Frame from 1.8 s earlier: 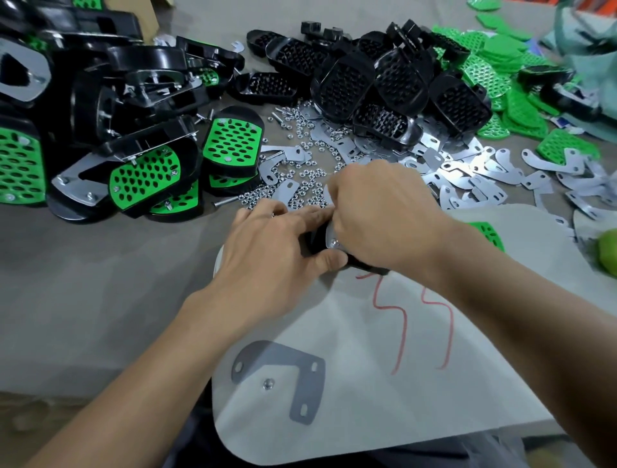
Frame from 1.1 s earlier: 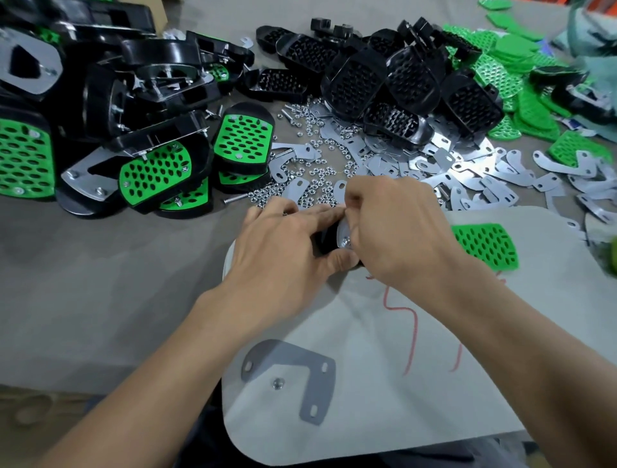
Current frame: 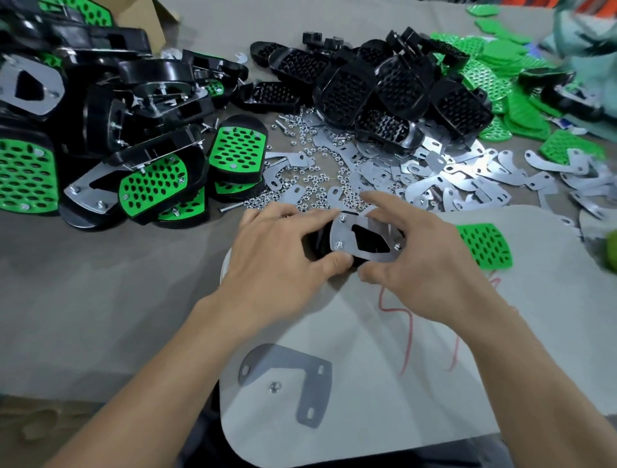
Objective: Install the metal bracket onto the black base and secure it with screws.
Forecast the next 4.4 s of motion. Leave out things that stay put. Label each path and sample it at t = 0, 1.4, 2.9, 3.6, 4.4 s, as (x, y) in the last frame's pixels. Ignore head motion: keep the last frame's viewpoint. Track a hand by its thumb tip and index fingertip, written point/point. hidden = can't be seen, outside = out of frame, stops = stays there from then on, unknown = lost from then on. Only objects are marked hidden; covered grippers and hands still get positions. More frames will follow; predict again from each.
black base with green insert and metal bracket: (359, 238) (356, 219) (358, 231) (355, 230) (365, 235)
left hand: (351, 256)/(341, 205) (341, 197)/(345, 183) (361, 235)/(363, 213) (354, 219)/(352, 208) (367, 231)/(363, 214)
right hand: (359, 272)/(358, 192) (369, 238)/(362, 196) (362, 235)/(360, 222) (373, 222)/(363, 210) (368, 233)/(369, 224)

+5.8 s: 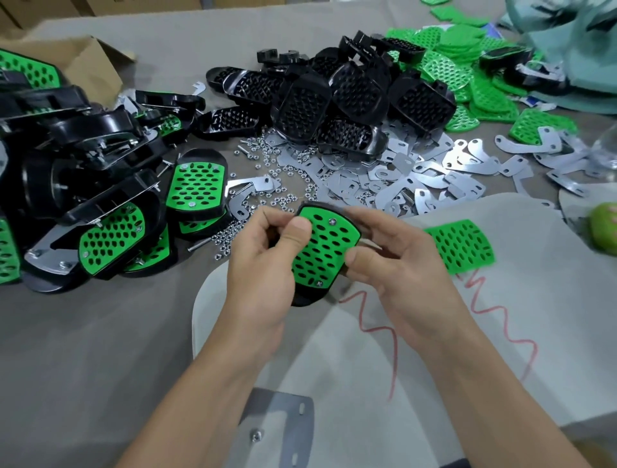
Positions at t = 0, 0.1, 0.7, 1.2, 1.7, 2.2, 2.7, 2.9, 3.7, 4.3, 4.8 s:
black base with green insert and metal bracket: (323, 251) (322, 252) (320, 260) (315, 264) (308, 270) (305, 275) (326, 268) (326, 266) (303, 272) (306, 271) (309, 271)
left hand: (308, 222)/(310, 229) (305, 224)/(307, 230) (327, 252)/(321, 223) (318, 252)/(312, 222) (311, 246)/(308, 226) (303, 250)/(301, 222) (313, 287)/(332, 220) (311, 276)/(336, 215) (285, 272)/(287, 229) (292, 267)/(297, 230) (308, 261)/(312, 219)
right hand: (342, 257)/(335, 211) (343, 248)/(337, 217) (338, 256)/(341, 222) (327, 242)/(324, 228) (323, 235)/(318, 221) (315, 277)/(312, 229) (341, 273)/(322, 226) (340, 274)/(321, 229) (315, 276)/(303, 239) (316, 276)/(309, 237) (320, 274)/(311, 242)

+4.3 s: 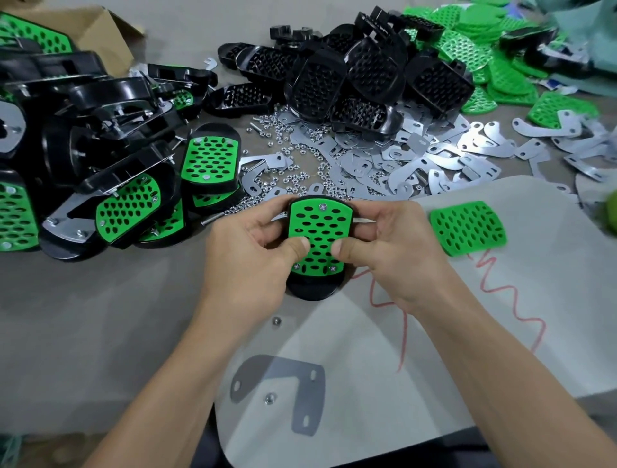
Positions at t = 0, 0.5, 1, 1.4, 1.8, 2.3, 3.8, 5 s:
black base with green insert and metal bracket: (319, 245) (323, 244) (346, 219) (352, 215) (344, 255) (342, 257) (339, 260) (339, 262)
left hand: (305, 242)/(313, 202) (322, 234)/(330, 189) (336, 227)/(361, 181) (340, 233)/(359, 188) (296, 259)/(319, 238) (302, 257)/(321, 255) (304, 274)/(327, 268) (311, 272)/(326, 276)
right hand: (329, 251)/(323, 212) (334, 248)/(326, 215) (344, 242)/(344, 203) (349, 244)/(353, 205) (360, 256)/(354, 234) (381, 274)/(353, 242) (347, 225)/(351, 231) (345, 222)/(346, 231)

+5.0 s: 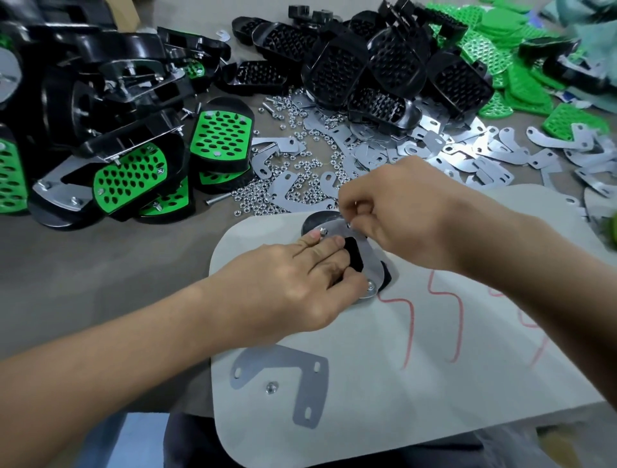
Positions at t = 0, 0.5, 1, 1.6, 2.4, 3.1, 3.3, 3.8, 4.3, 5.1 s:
black base with green insert and metal bracket: (351, 254) (350, 254) (350, 254) (352, 255) (352, 255) (354, 257) (354, 257) (357, 268) (365, 293) (354, 263)
left hand: (323, 261)/(335, 267) (330, 258)/(335, 265) (323, 262)/(337, 263) (335, 261)/(335, 266) (329, 259)/(333, 267) (327, 260)/(339, 262) (342, 265)/(338, 274) (335, 267)/(334, 270) (338, 266)/(342, 266) (326, 267)/(331, 273)
right hand: (359, 213)/(360, 223) (360, 230)/(368, 234) (359, 226)/(364, 230) (363, 225)/(372, 231) (359, 221)/(371, 228) (344, 227)/(324, 232) (338, 228)/(317, 231) (325, 218)/(341, 228) (320, 213)/(333, 218) (320, 210)/(345, 213)

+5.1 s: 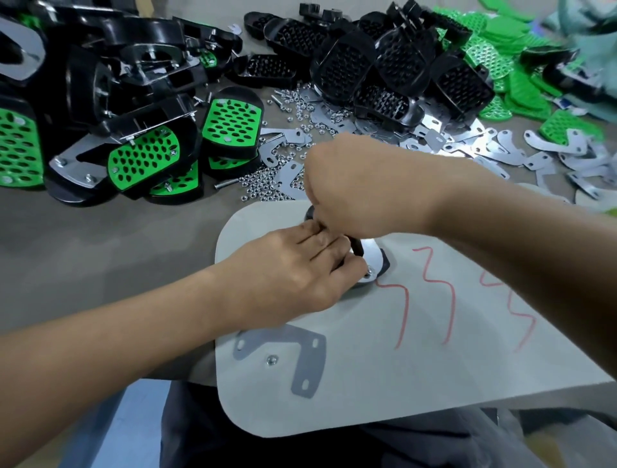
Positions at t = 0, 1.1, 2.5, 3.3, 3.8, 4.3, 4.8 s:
black base with green insert and metal bracket: (355, 247) (357, 247) (335, 220) (351, 203) (328, 205) stops
left hand: (328, 249)/(332, 257) (325, 253)/(335, 255) (336, 182)/(334, 183) (312, 201)/(333, 180) (312, 232)/(322, 214) (312, 231)/(318, 215) (312, 233)/(323, 215)
right hand: (325, 196)/(349, 197) (330, 195)/(345, 211) (345, 198)/(344, 202) (370, 210)/(355, 177) (357, 232)/(355, 233) (349, 222)/(365, 232) (379, 243)/(340, 230)

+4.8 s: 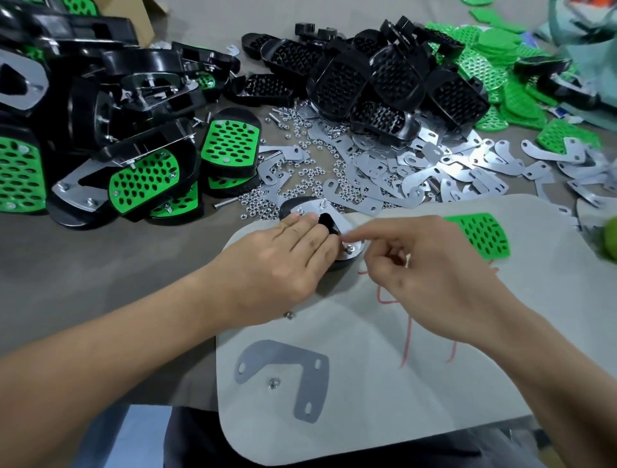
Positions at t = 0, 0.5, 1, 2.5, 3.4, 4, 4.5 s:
black base with green insert and metal bracket: (326, 228) (328, 227) (329, 227) (337, 218) (345, 209) (330, 226) (328, 234)
left hand: (311, 252)/(322, 232) (312, 250)/(325, 235) (306, 250)/(323, 234) (313, 224)/(330, 208) (333, 216)/(346, 184) (331, 260)/(328, 251) (345, 268)/(332, 198)
right hand: (379, 260)/(339, 248) (371, 258)/(375, 267) (375, 264)/(362, 275) (359, 255)/(357, 205) (349, 221)/(373, 195) (371, 252)/(355, 243) (373, 266)/(352, 260)

